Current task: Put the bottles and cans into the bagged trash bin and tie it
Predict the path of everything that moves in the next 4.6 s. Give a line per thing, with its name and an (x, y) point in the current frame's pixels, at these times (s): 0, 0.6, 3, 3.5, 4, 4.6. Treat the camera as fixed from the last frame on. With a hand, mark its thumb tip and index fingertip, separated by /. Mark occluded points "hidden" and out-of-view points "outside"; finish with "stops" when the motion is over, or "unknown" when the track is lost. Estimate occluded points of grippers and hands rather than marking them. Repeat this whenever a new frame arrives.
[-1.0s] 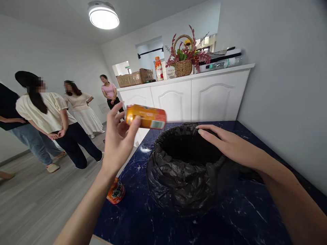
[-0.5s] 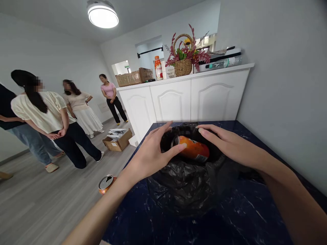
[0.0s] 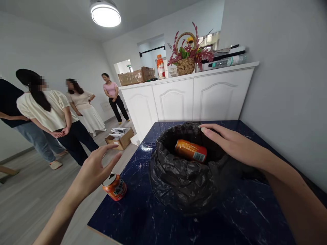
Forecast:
orange soda can with dark lettering: (115, 187) (116, 171) (191, 147) (191, 147) hidden hidden
black trash bag with cans and bottles: (187, 171) (187, 171) (183, 149) (183, 151) (188, 144) (197, 142)
left hand: (123, 154)/(120, 146) (120, 168)/(112, 155) (103, 158)/(81, 166) (144, 190)/(149, 162) (160, 134)/(169, 125) (153, 118)/(156, 127)
right hand: (203, 129)/(198, 128) (202, 130)/(198, 129) (258, 128)/(256, 113) (228, 145)/(228, 141) (221, 126)/(216, 129) (248, 99)/(243, 107)

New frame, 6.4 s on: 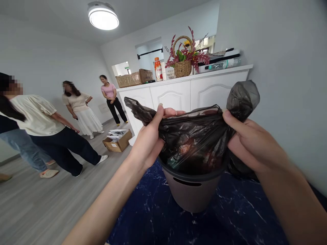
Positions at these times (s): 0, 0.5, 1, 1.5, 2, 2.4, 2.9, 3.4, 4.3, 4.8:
black trash bag with cans and bottles: (194, 142) (192, 142) (192, 135) (193, 130) (184, 135) (182, 145) (185, 155) (185, 156) (192, 144) (198, 158)
left hand: (169, 101)/(175, 118) (170, 115)/(176, 123) (157, 103)/(165, 107) (160, 89)/(172, 92) (148, 96)/(155, 111) (165, 103)/(173, 122) (180, 112)/(163, 99) (172, 110)/(181, 112) (238, 182)/(193, 76) (191, 130)/(195, 145)
right hand: (221, 108)/(207, 110) (206, 110)/(200, 113) (207, 110)/(203, 110) (213, 101)/(209, 103) (216, 61)/(217, 78) (195, 84)/(184, 103) (165, 119)/(183, 136) (176, 103)/(185, 119) (180, 117)/(180, 132) (199, 131)/(196, 144)

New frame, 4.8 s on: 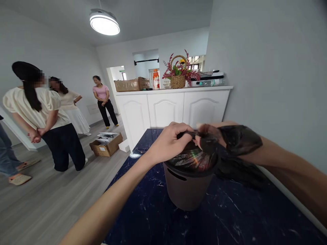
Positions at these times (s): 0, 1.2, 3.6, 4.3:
black trash bag with cans and bottles: (197, 154) (198, 152) (315, 169) (278, 214)
left hand: (191, 135)/(194, 145) (206, 123)/(201, 135) (183, 174)/(176, 166) (178, 168)/(172, 163)
right hand: (199, 135)/(195, 144) (212, 127)/(205, 137) outside (258, 194)/(241, 187)

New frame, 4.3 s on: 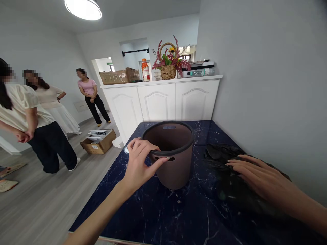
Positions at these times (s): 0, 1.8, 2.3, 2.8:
black trash bag with cans and bottles: (258, 191) (270, 190) stops
empty black trash bag: (223, 155) (208, 169) (208, 222) outside
left hand: (167, 157)/(160, 153) (163, 162)/(158, 149) (191, 221)/(179, 181) outside
right hand: (242, 175)/(227, 170) (226, 165)/(221, 154) (253, 210)/(232, 193) outside

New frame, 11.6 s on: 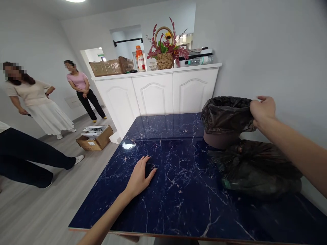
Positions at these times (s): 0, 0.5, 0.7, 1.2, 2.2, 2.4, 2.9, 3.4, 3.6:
left hand: (155, 170)/(151, 158) (159, 161)/(156, 152) (161, 154)/(159, 146) stops

